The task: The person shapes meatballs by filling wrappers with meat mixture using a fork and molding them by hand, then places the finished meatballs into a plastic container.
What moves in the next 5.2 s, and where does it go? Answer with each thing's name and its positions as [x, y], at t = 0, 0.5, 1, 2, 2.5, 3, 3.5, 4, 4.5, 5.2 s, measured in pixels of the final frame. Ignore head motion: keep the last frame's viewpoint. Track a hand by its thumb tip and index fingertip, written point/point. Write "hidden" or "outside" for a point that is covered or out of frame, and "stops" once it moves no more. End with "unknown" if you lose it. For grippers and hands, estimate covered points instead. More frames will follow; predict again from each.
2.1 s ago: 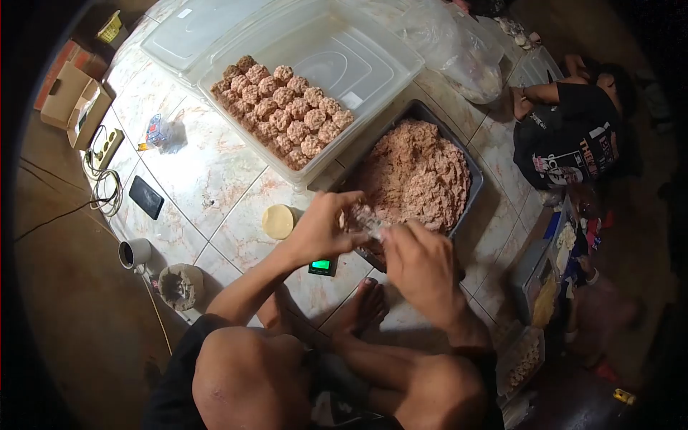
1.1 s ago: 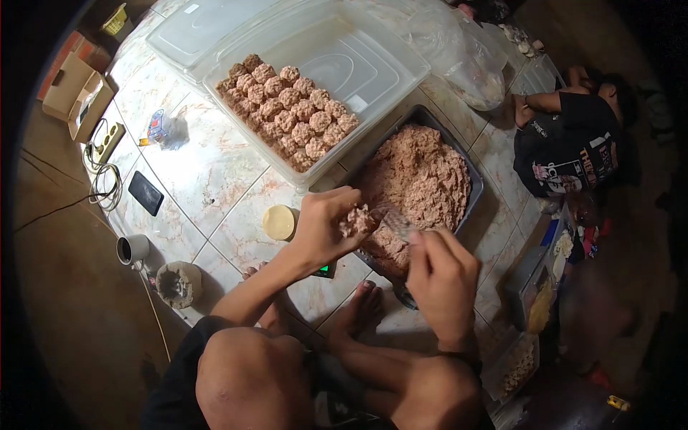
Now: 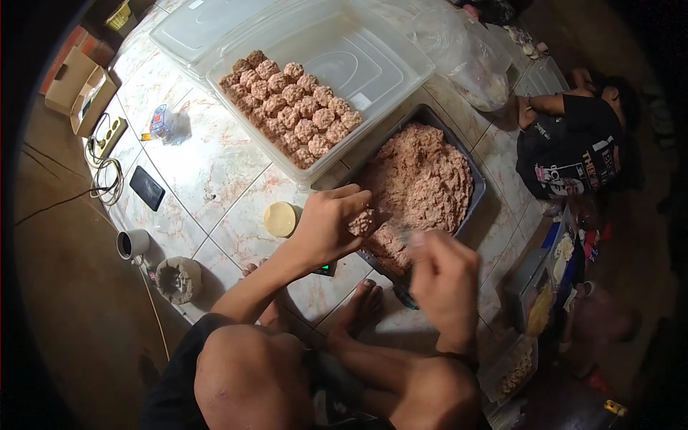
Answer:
metal fork with blue handle: [404, 233] [385, 246] [451, 222] [397, 243] [415, 240] [406, 231] [376, 214] [390, 217] [364, 227] [391, 225]
meatball in a thin wrapper: [362, 223] [356, 234] [358, 224] [286, 230] [322, 241] [325, 249] stops
meatball in a thin wrapper: hidden hidden hidden hidden hidden hidden hidden [257, 201] [339, 222] [290, 219]
left hand: [370, 226]/[362, 208] [375, 276]/[368, 255] [372, 247]/[364, 224] [321, 236]/[304, 220] [331, 259]/[328, 237] [286, 230]/[280, 220] [289, 227]/[287, 217] [245, 199]/[259, 196] [309, 191]/[352, 206] [312, 216]/[317, 215]
right hand: [407, 242]/[415, 254] [403, 244]/[411, 251] [461, 224]/[456, 238] [412, 255]/[411, 257] [393, 226]/[393, 229] [382, 226]/[389, 231] [376, 215]/[380, 216] [389, 219]/[388, 207] [368, 244]/[372, 243] [399, 232]/[404, 233]

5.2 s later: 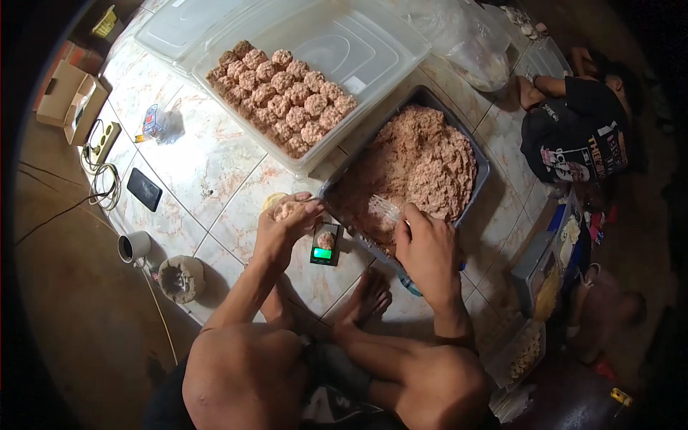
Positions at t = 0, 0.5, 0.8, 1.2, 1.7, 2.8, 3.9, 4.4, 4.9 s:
metal fork with blue handle: [391, 213] [377, 206] [364, 224] [345, 222] [359, 224] [354, 219] [373, 216] [401, 213] [389, 225]
meatball in a thin wrapper: [287, 211] [288, 206] [307, 199] [322, 208] [325, 203] [324, 214] [320, 201] [349, 226] [352, 220]
left hand: [309, 206]/[315, 205] [267, 183]/[305, 185] [274, 171]/[326, 180] [282, 172]/[335, 185] [334, 187]/[351, 180] [292, 180]/[343, 195] [290, 170]/[338, 178] [356, 231]/[355, 219] [353, 228]/[355, 196]
right hand: [401, 220]/[406, 221] [379, 206]/[387, 210] [368, 234]/[375, 235] [355, 231]/[358, 231] [359, 231]/[366, 234] [363, 230]/[372, 231] [383, 224]/[389, 224] [374, 211]/[378, 214] [385, 213]/[386, 213]

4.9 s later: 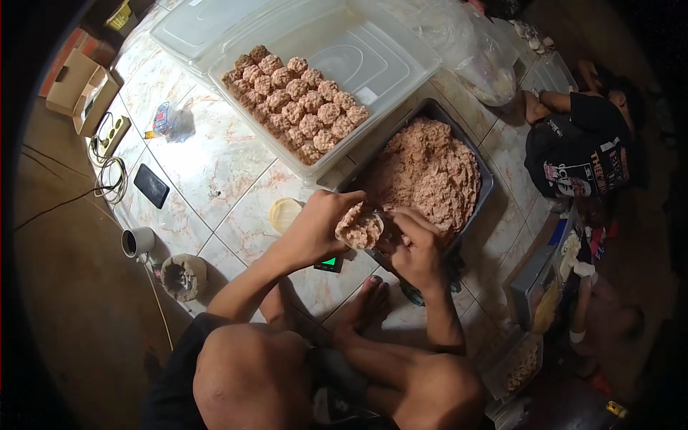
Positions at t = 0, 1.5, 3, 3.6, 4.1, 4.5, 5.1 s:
metal fork with blue handle: [396, 233] [392, 240] [440, 230] [391, 232] [404, 233] [394, 238] [454, 221]
meatball in a thin wrapper: [360, 227] [356, 221] [370, 224] [285, 207] [318, 217] [356, 233] [366, 208]
left hand: [361, 235]/[364, 204] [392, 251]/[365, 214] [380, 244]/[368, 223] [327, 210]/[310, 208] [350, 225]/[335, 212] [368, 249]/[364, 236] [373, 234]/[361, 211]
right hand: [392, 222]/[393, 222] [396, 255]/[396, 255] [445, 229]/[444, 240] [400, 235]/[400, 240] [417, 238]/[419, 235] [416, 250]/[417, 242] [452, 230]/[459, 228]

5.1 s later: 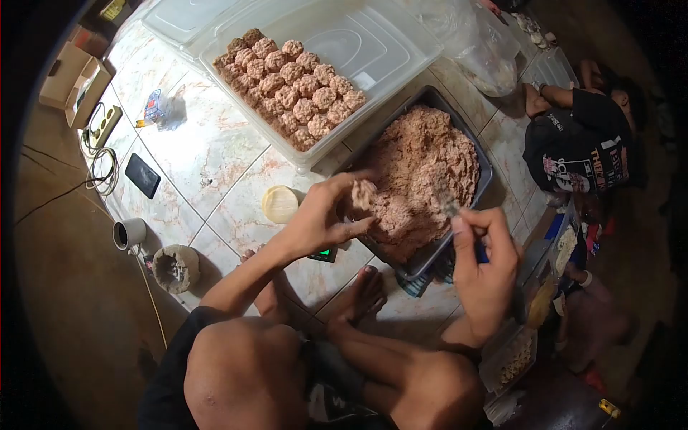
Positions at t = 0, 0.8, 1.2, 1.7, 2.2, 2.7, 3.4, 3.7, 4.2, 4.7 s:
metal fork with blue handle: [454, 213] [411, 239] [409, 217] [398, 221] stops
meatball in a thin wrapper: hidden hidden hidden [322, 231] [328, 76] [266, 25] [258, 25] stops
meatball in a thin wrapper: [362, 197] [346, 193] [327, 224] [269, 211] [281, 189] [254, 160] [320, 18] [280, 22] [272, 26] [272, 26]
left hand: [370, 224]/[357, 200] [376, 185]/[355, 181] [363, 226]/[332, 229] [308, 193]/[287, 202] [302, 197]/[280, 197] [283, 179]/[262, 144] [192, 154]/[225, 124] [205, 158]/[231, 151] [214, 152]/[241, 158] [215, 158]/[242, 164]
right hand: [454, 222]/[461, 221] [418, 244]/[424, 245] [417, 223]/[419, 218] [308, 251]/[312, 224] [328, 87]/[316, 59] [258, 15]/[274, 13] [284, 26]/[316, 15] outside/[285, 17] [278, 5]/[292, 18] [287, 24]/[295, 28]

